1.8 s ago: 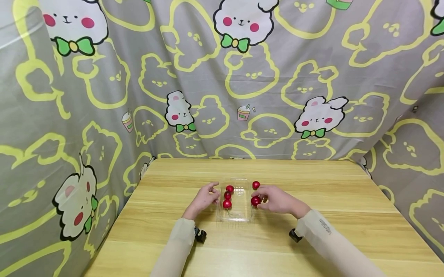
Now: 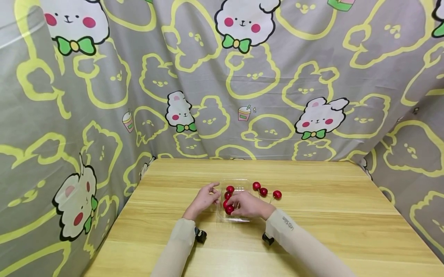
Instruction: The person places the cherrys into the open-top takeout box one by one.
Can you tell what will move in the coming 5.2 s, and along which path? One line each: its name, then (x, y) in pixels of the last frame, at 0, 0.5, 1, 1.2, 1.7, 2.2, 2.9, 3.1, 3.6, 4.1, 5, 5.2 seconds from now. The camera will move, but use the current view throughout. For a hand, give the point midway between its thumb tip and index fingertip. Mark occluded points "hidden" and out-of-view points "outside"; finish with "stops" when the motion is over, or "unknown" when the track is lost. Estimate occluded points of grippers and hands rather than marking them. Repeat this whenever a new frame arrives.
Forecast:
right hand: (229, 213) (229, 213) (229, 215) (228, 215) (229, 214) (227, 214) (228, 214) (228, 214) (228, 214) (235, 204) (274, 189) (276, 192)

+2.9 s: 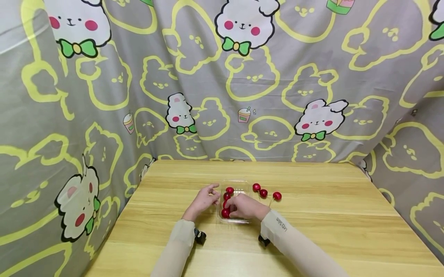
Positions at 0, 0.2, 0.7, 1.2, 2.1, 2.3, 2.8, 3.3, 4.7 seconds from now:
red cherry: (277, 196) (277, 196) (277, 196) (277, 196) (277, 196) (277, 196) (277, 196) (279, 194) (250, 186)
right hand: (228, 215) (228, 215) (228, 215) (235, 205) (273, 190) (275, 193) (275, 197) (277, 197) (248, 189)

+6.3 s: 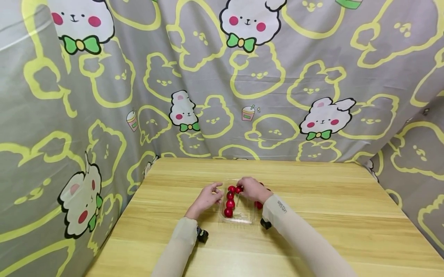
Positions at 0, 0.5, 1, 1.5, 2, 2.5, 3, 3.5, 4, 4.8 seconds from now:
right hand: (238, 192) (238, 193) (238, 192) (238, 191) (238, 191) (240, 189) (254, 185) (266, 191) (268, 196) (270, 199)

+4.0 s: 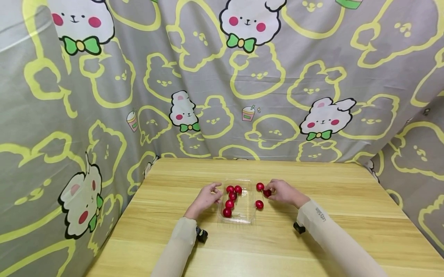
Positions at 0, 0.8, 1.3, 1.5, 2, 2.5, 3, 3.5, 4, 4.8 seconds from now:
dark red cherry: (268, 192) (270, 196) (270, 191) (268, 189) (261, 187) (250, 189) (241, 193) (239, 196) stops
right hand: (268, 196) (270, 199) (269, 194) (268, 193) (260, 192) (249, 192) (241, 196) (239, 198) stops

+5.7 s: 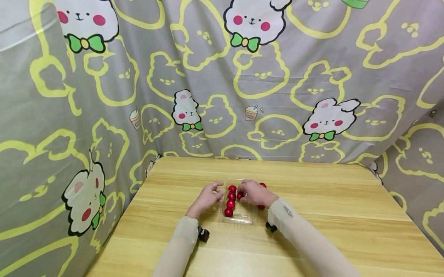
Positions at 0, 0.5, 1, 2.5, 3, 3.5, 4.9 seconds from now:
red cherry: (261, 206) (261, 206) (261, 206) (263, 204) (265, 202) (263, 197) (242, 198)
right hand: (239, 198) (244, 193) (258, 192) (262, 208) (266, 205) (262, 199) (240, 201)

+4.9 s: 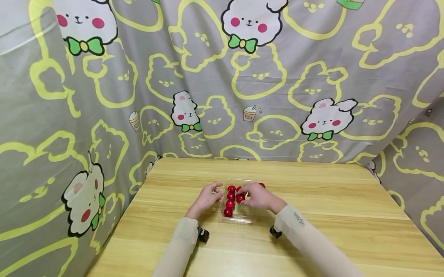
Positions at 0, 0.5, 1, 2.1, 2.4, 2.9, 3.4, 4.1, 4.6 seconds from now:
right hand: (239, 201) (238, 204) (238, 205) (238, 207) (238, 207) (239, 207) (244, 195) (260, 187) (261, 188)

